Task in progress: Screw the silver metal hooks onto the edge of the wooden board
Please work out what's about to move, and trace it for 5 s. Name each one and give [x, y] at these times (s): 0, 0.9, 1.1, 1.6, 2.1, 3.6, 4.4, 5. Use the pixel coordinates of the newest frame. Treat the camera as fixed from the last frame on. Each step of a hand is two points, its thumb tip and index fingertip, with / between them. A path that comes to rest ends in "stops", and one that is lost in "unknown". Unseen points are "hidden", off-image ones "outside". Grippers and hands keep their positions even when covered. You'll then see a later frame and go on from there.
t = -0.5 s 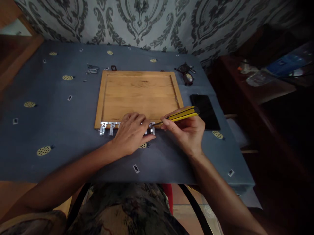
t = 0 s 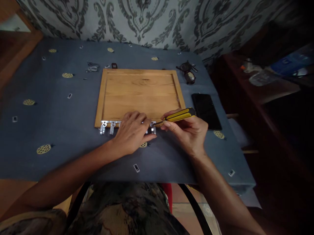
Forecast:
yellow and black screwdriver: [175, 117] [186, 114] [183, 114] [178, 117] [177, 115] [177, 117] [183, 116] [179, 117]
right hand: [161, 122]/[163, 121] [170, 115]/[172, 116] [167, 116]/[170, 117] [162, 119]/[164, 121] [161, 123]/[162, 119] [166, 121]/[164, 124] [169, 118]/[172, 118] [163, 120]/[168, 120]

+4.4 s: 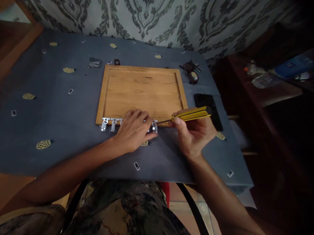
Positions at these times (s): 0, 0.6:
right hand: [173, 116]/[175, 117] [166, 119]/[170, 119]

